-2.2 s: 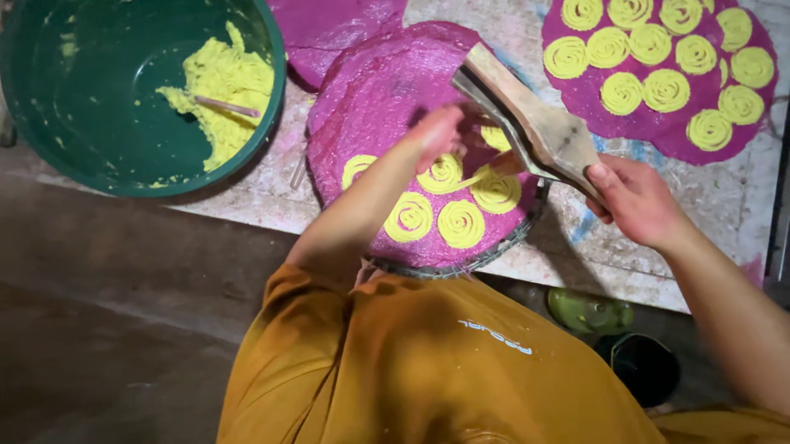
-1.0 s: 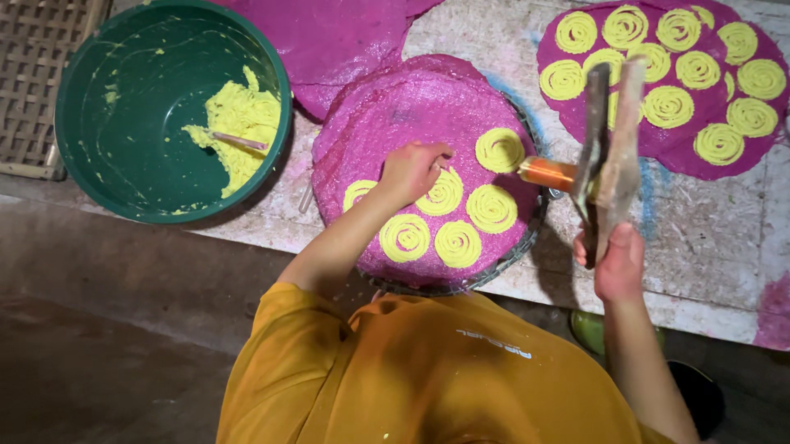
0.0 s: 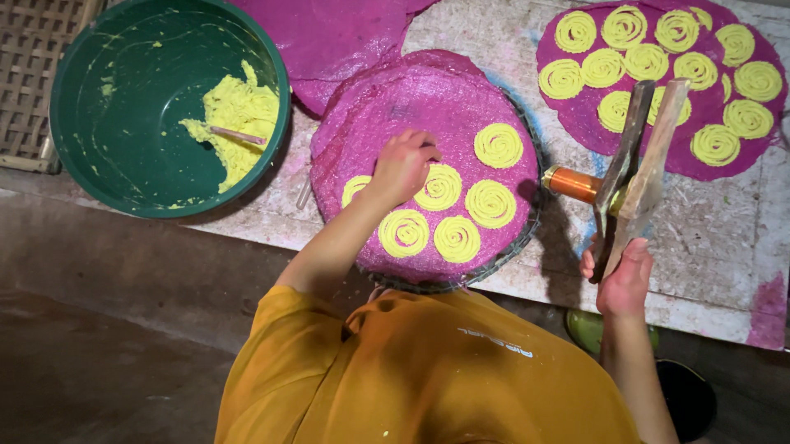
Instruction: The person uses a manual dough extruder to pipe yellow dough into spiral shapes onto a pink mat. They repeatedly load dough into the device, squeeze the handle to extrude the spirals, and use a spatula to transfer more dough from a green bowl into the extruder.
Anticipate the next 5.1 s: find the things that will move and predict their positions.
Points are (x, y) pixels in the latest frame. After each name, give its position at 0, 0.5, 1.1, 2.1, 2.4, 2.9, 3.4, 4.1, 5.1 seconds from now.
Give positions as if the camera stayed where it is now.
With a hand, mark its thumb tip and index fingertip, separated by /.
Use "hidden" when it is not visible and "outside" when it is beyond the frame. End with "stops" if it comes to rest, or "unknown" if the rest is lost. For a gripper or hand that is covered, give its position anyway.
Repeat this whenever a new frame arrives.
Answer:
wooden dough extruder with copper nozzle: (620, 191) (616, 185) (365, 289) (233, 252) (97, 205) (106, 163) (106, 151) (137, 157) (110, 131)
wooden spatula: (236, 134) (236, 134) (236, 134) (236, 134) (236, 134) (215, 105) (215, 164) (90, 171) (91, 149)
left hand: (427, 164)/(437, 158) (430, 165)/(442, 159) (364, 324)/(400, 297) (265, 277)/(293, 275) (134, 242)/(154, 228) (136, 184)/(110, 166) (71, 156)/(81, 129) (155, 178)/(128, 135) (122, 146)/(115, 106)
right hand: (649, 239)/(597, 236) (645, 238)/(594, 233) (446, 306)/(465, 230) (246, 157)/(207, 144) (234, 123)/(205, 95) (236, 111)/(236, 108) (231, 172)/(221, 164) (97, 177)/(92, 171) (98, 156)/(90, 145)

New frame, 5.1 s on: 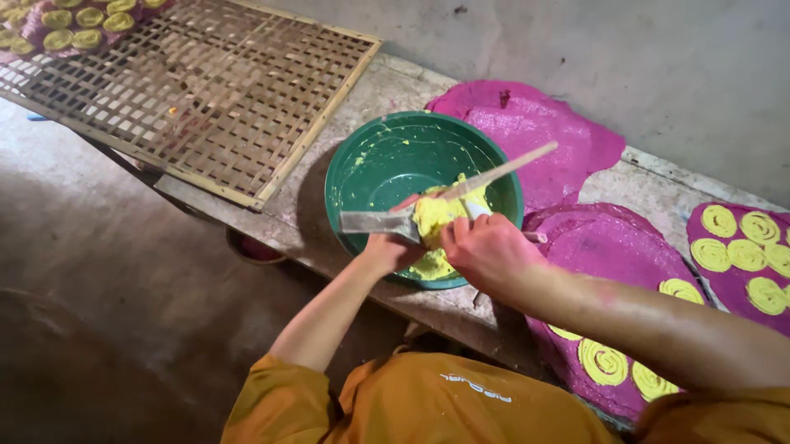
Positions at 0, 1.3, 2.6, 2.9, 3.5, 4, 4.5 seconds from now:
wooden dough extruder with copper nozzle: (426, 212) (393, 157) (581, 342) (635, 358) outside (730, 363) (648, 345)
wooden spatula: (463, 231) (426, 227) (460, 261) stops
round tray lined with pink mat: (623, 311) (623, 311) (623, 311) (623, 311) (579, 304) (592, 314) (609, 298)
left hand: (435, 228)/(442, 195) (408, 176)/(398, 145) (576, 311)/(585, 314) (607, 353)/(629, 339) (527, 253)/(506, 227) (517, 335)/(483, 299) (590, 265)/(626, 248)
right hand: (468, 239)/(465, 227) (469, 257)/(460, 232) (642, 398)/(668, 391) (704, 411)/(776, 352) outside/(762, 417) outside/(698, 388) (720, 391)/(643, 399)

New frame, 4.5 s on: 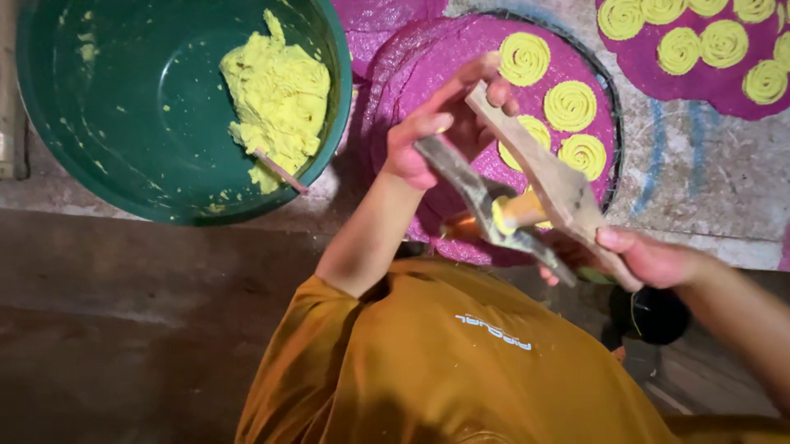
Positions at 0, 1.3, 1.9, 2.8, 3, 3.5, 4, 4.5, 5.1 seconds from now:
wooden dough extruder with copper nozzle: (525, 203) (492, 148) (505, 142) (551, 148) (526, 124) (455, 134) (532, 223) (565, 233) (602, 186)
left hand: (436, 127)/(483, 80) (385, 44)/(417, 48) (408, 32)/(439, 34) (459, 26)/(502, 31) outside/(468, 14) (332, 16)/(363, 22) (427, 93)/(472, 101) (475, 140)/(500, 142) (492, 195)/(499, 154)
right hand: (603, 230)/(534, 240) (551, 189)/(531, 206) (560, 178)/(560, 209) (614, 185)/(591, 225) (577, 164)/(573, 200) (515, 163)/(501, 206) (603, 246)/(555, 267) (640, 277)/(575, 286) (647, 239)/(588, 231)

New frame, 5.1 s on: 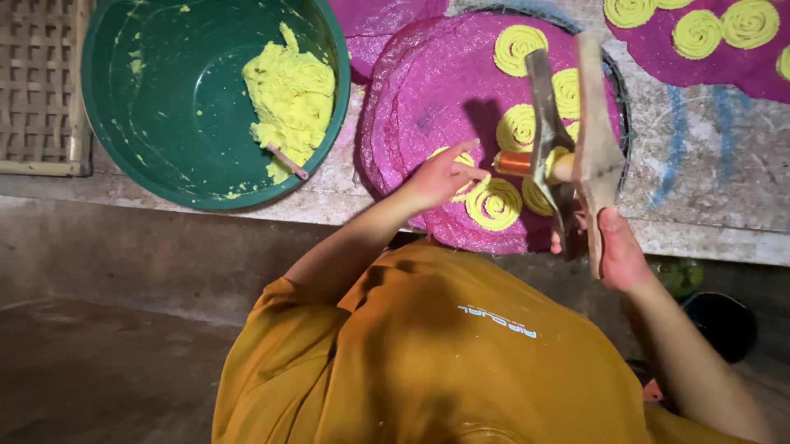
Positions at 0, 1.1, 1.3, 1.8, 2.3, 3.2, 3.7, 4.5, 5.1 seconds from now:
wooden dough extruder with copper nozzle: (570, 163) (626, 189) (625, 186) (626, 166) (486, 157) (456, 71) (477, 63) (452, 55) (503, 57)
round tray lined with pink mat: (496, 130) (496, 130) (496, 130) (486, 142) stops
left hand: (468, 178)/(477, 140) (450, 165)/(469, 158) (409, 112)/(418, 81) (400, 170)/(371, 148) (379, 50)/(447, 29) outside/(371, 4) outside outside outside
right hand: (613, 212)/(563, 211) (658, 252)/(581, 227) (657, 251)/(581, 225) (653, 231)/(584, 210) (553, 180)/(524, 215) (498, 95)/(509, 129) (519, 82)/(533, 119) (496, 75)/(510, 108) (546, 82)/(558, 124)

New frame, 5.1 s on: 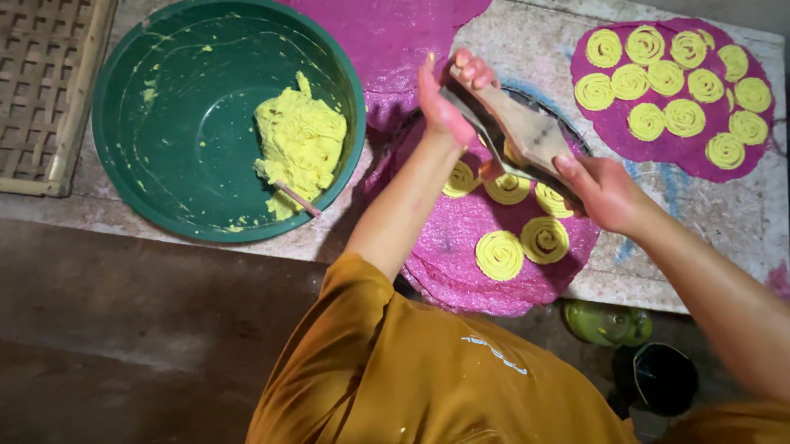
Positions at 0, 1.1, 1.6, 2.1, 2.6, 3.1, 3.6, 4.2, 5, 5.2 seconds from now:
wooden dough extruder with copper nozzle: (521, 136) (467, 127) (487, 119) (550, 138) (617, 180) (502, 173) (488, 153) (501, 142) (479, 144) (476, 167)
small yellow dough spiral: (459, 180) (459, 180) (459, 180) (468, 186) (436, 165) hidden hidden hidden hidden hidden
left hand: (430, 54)/(460, 68) (386, 39)/(405, 51) (434, 163)/(424, 138) (461, 204)/(451, 157) (429, 178)/(430, 151) (410, 89)/(451, 101) (398, 90)/(424, 107) (413, 66)/(441, 88) (391, 66)/(419, 87) (388, 95)/(414, 114)
right hand: (560, 159)/(564, 194) (505, 145)/(502, 164) (530, 147)/(519, 169) (586, 183)/(549, 199) (647, 236)/(592, 216) (545, 181)/(536, 218) (525, 169)/(531, 189) (540, 158)/(543, 179) (518, 160)/(521, 183) (519, 185)/(522, 208)

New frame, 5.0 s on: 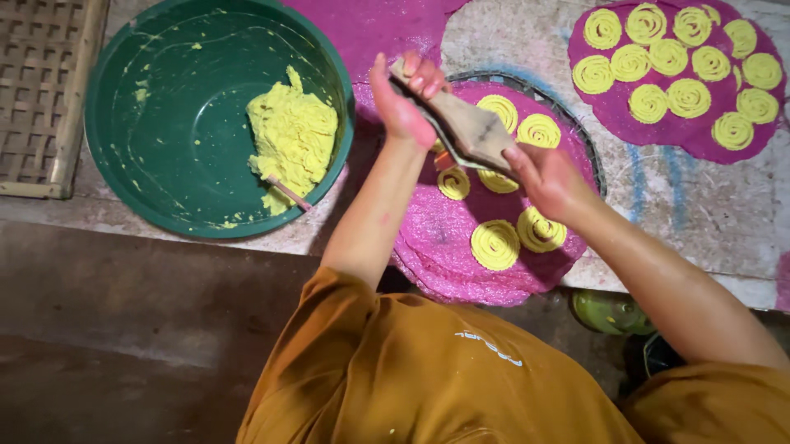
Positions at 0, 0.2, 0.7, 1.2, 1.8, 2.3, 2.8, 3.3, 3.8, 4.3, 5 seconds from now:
wooden dough extruder with copper nozzle: (469, 133) (466, 158) (519, 134) (447, 139) (503, 188) (576, 200) (591, 179) (623, 207) (662, 234) (656, 233) (649, 227)
left hand: (380, 55)/(408, 76) (377, 84)/(403, 104) (439, 50)/(461, 71) (357, 58)/(380, 83) (425, 104)/(443, 127) (489, 113)/(520, 136) (492, 188)/(488, 164) (483, 200)/(507, 151) (508, 182)/(507, 157) (492, 177)/(495, 169) (495, 184)/(503, 180)
right hand: (509, 149)/(513, 173) (510, 175)/(514, 199) (559, 149)/(565, 174) (487, 153)/(492, 173) (550, 207)/(551, 234) (624, 230)/(613, 255) (621, 212)/(608, 236) (645, 259)/(608, 265) (676, 288)/(632, 281) (671, 287)/(629, 281) (663, 277)/(621, 274)

